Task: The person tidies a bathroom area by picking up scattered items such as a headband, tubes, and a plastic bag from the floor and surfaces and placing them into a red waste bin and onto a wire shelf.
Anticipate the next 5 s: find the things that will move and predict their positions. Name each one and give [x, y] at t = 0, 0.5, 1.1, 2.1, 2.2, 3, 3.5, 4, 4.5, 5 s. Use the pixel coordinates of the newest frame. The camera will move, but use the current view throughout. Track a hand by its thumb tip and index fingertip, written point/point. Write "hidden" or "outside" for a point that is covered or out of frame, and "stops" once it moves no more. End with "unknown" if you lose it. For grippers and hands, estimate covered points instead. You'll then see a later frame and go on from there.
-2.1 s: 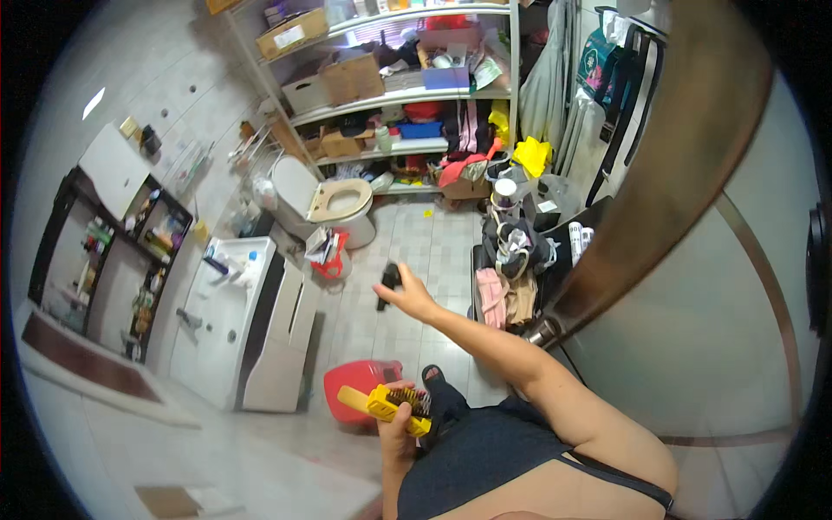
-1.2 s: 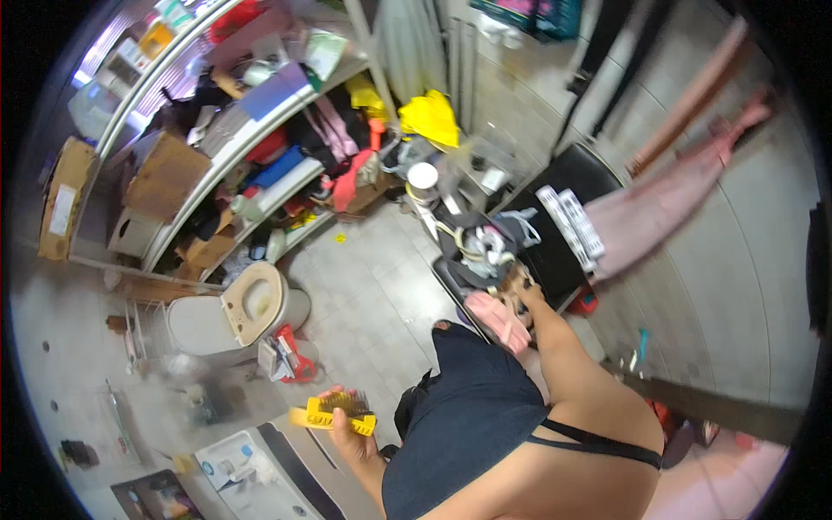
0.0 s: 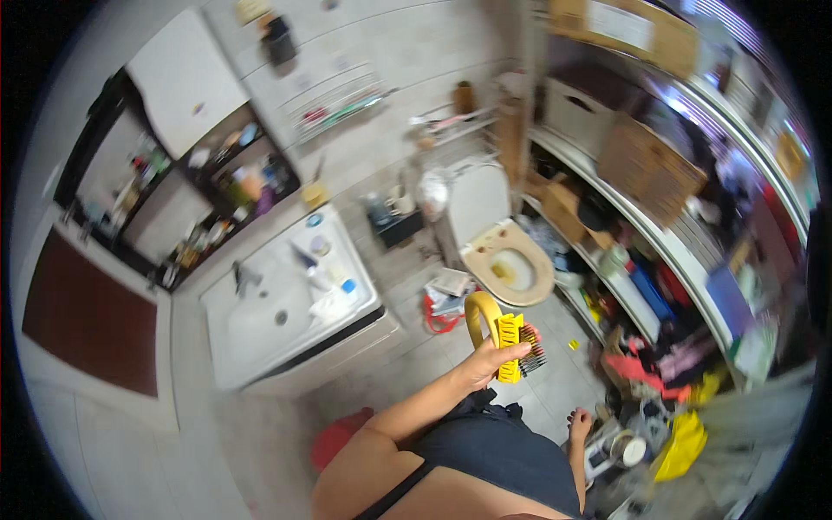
yellow hairbrush and headband bunch: [504, 338] [416, 324] [382, 350] [294, 300] [298, 298] [284, 311] [275, 326] [278, 296] [288, 293] [310, 294]
clear plastic bag with pink strip: hidden hidden [342, 88] [340, 76] [336, 61] [346, 253] [332, 259] stops
left hand: [526, 347]/[530, 328] [432, 311]/[426, 300] [386, 341]/[379, 332] [298, 295]/[296, 289] [301, 292]/[299, 286] [286, 305]/[282, 301] [273, 321]/[272, 317] [276, 292]/[279, 286] [285, 291]/[289, 283] [309, 286]/[309, 283]
right hand: [578, 407]/[575, 409] [517, 336]/[515, 335] [479, 317]/[477, 315] [357, 67]/[352, 56] [356, 61]/[356, 49] [356, 249]/[355, 239] [365, 271]/[358, 266] [493, 305]/[492, 303] [488, 341]/[487, 342] [463, 212]/[464, 202]

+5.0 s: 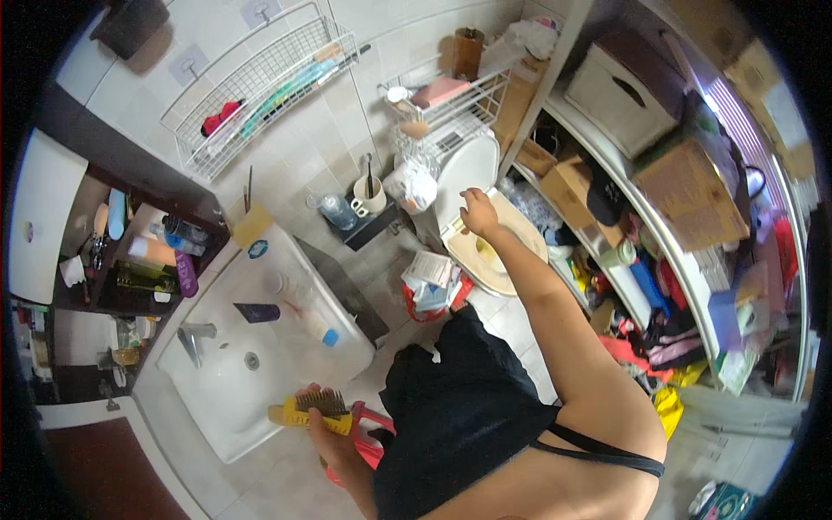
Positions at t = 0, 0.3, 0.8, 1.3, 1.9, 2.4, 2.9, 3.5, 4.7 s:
yellow hairbrush and headband bunch: [313, 413] [369, 381] [382, 355] [383, 354] [389, 352] [356, 346] [306, 382] [299, 407] [310, 422]
white toilet lid: [468, 175] [469, 174] [486, 214] [494, 244] stops
red and black hair bow: [222, 118] [222, 118] [222, 118] [222, 118] [222, 118] [222, 118] [222, 118] [215, 120] [307, 358]
left hand: [310, 410]/[301, 390] [364, 373]/[353, 362] [378, 345]/[370, 342] [381, 347]/[369, 346] [393, 340]/[379, 340] [362, 330]/[346, 320] [313, 375]/[301, 360] [299, 404]/[293, 387] [308, 418]/[299, 406]
right hand: [462, 209]/[462, 194] [453, 183]/[447, 163] [450, 178]/[448, 160] [454, 172]/[446, 155] [454, 173]/[446, 153] [458, 235]/[449, 209] [331, 174]/[318, 152] [234, 128]/[230, 115] [213, 105]/[208, 98]

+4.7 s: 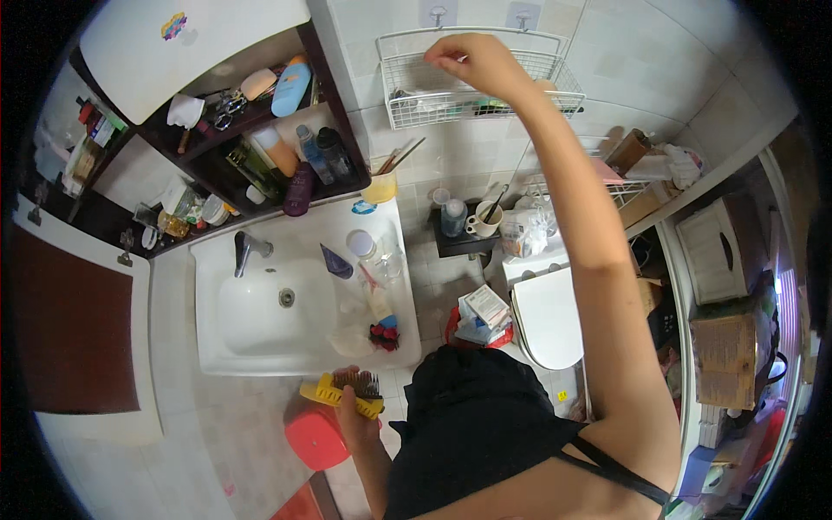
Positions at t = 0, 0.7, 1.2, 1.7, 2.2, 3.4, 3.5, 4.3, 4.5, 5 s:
yellow hairbrush and headband bunch: [345, 391] [361, 383] [352, 395] [357, 379] [383, 328] stops
large white tube: [422, 101] [457, 49] [395, 321] [384, 326] stops
small whitish tube: hidden hidden hidden hidden [491, 86] [270, 302] stops
bunch of teal and black combs: [491, 105] [491, 105] [491, 105] [491, 105] [491, 105] [462, 84] [456, 83] [476, 52] [352, 246] [366, 277]
left hand: [347, 388]/[341, 372] [360, 378]/[354, 360] [360, 388]/[351, 373] [394, 372]/[383, 362] [403, 357]/[392, 341] [412, 360]/[390, 338] [413, 363]/[390, 340] [410, 356]/[386, 333] [385, 347]/[359, 325] [353, 354]/[333, 329]
right hand: [437, 67]/[432, 55] [470, 52]/[467, 47] [401, 320]/[400, 311] [415, 300]/[410, 293] [494, 70]/[486, 58] [482, 96]/[471, 83] [481, 92]/[471, 81] [476, 80]/[456, 29] [386, 255]/[368, 228] [376, 293]/[381, 276]

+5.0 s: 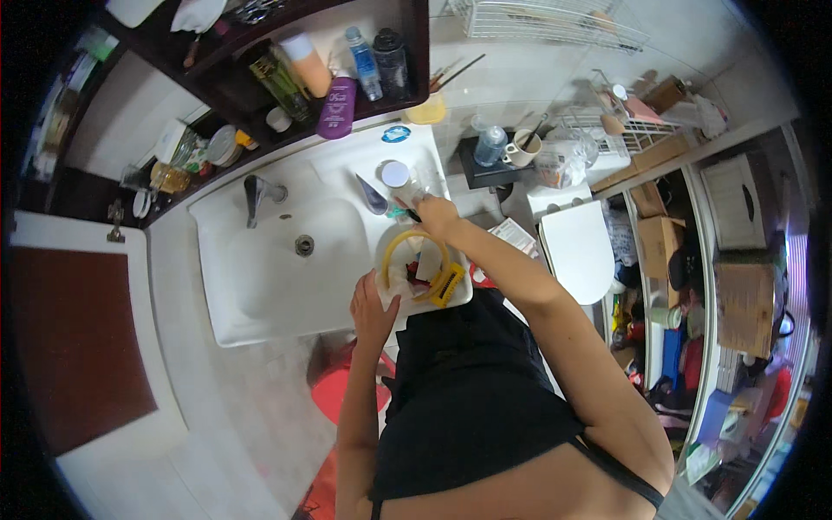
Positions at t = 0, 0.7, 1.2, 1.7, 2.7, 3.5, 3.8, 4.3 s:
clear bottle with beige contents: [513, 3] [513, 3] [513, 3] [513, 3] [472, 5] [470, 10] [477, 5] [490, 46]
left hand: [396, 298]/[372, 272] [407, 292]/[389, 263] [428, 287]/[408, 266] [438, 287]/[416, 267] [422, 307]/[404, 289] [426, 312]/[410, 295] [430, 302]/[416, 282] [437, 288]/[421, 265]
right hand: [415, 227]/[419, 208] [594, 5]/[599, 1] [583, 13]/[584, 6] [524, 21]/[516, 16] [453, 30]/[458, 13] [473, 39]/[456, 22] [473, 33]/[458, 15] [463, 78]/[458, 48]

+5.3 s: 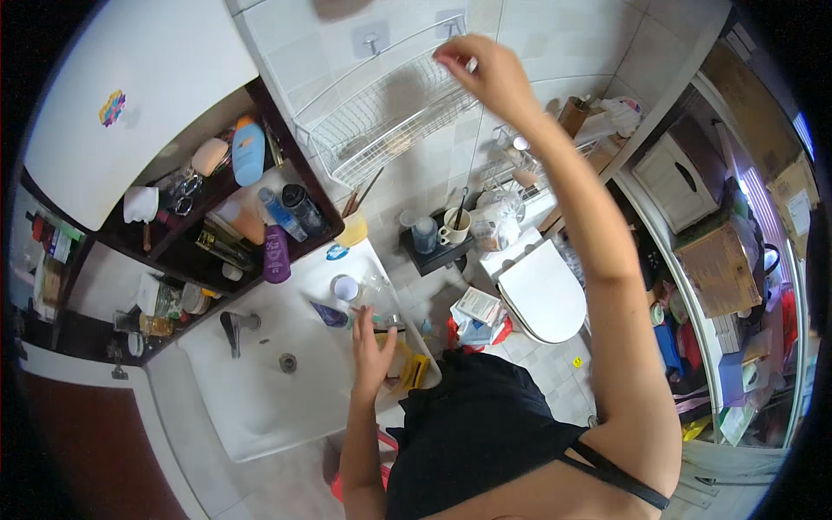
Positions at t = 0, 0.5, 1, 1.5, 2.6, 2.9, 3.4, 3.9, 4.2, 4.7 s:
black and silver tool: [481, 104] [481, 104] [481, 104] [481, 104] [363, 110] [336, 132] [331, 137] [334, 143] [379, 119] [381, 370]
left hand: [392, 331]/[370, 308] [372, 220]/[328, 190] [376, 200]/[314, 176] [386, 191]/[330, 160] [386, 361]/[353, 332] [376, 389]/[350, 367] [373, 402]/[350, 384] [373, 406]/[352, 386] [373, 406]/[351, 388] [389, 381]/[366, 367]
right hand: [439, 68]/[437, 60] [497, 74]/[502, 80] [492, 81]/[493, 97] [441, 108]/[436, 102] [387, 138]/[381, 121] [359, 149]/[342, 138] [353, 153]/[342, 144] [358, 154]/[342, 141] [399, 129]/[392, 111] [397, 366]/[383, 350]

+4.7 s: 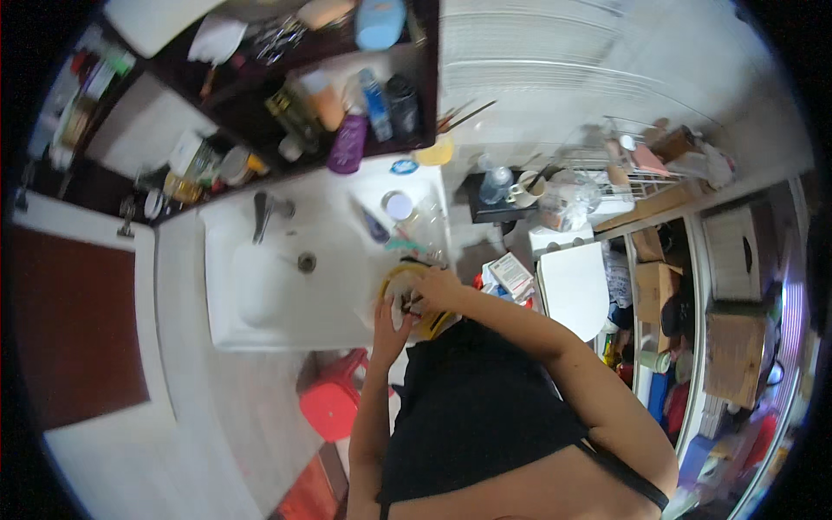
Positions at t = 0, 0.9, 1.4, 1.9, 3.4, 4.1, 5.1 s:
translucent white plastic bottle: hidden [697, 167] [697, 167] [702, 163] [718, 177] [626, 251] [531, 335]
left hand: [411, 315]/[392, 293] [407, 317]/[396, 293] [422, 310]/[411, 287] [447, 328]/[436, 304] [458, 322]/[450, 298] [452, 336]/[452, 313] [498, 400]/[495, 382]
right hand: [424, 303]/[416, 282] [591, 83]/[600, 66] [630, 165]/[640, 152] [674, 136]/[695, 141] [733, 176]/[742, 174] [638, 251]/[648, 230] [528, 349]/[535, 325]

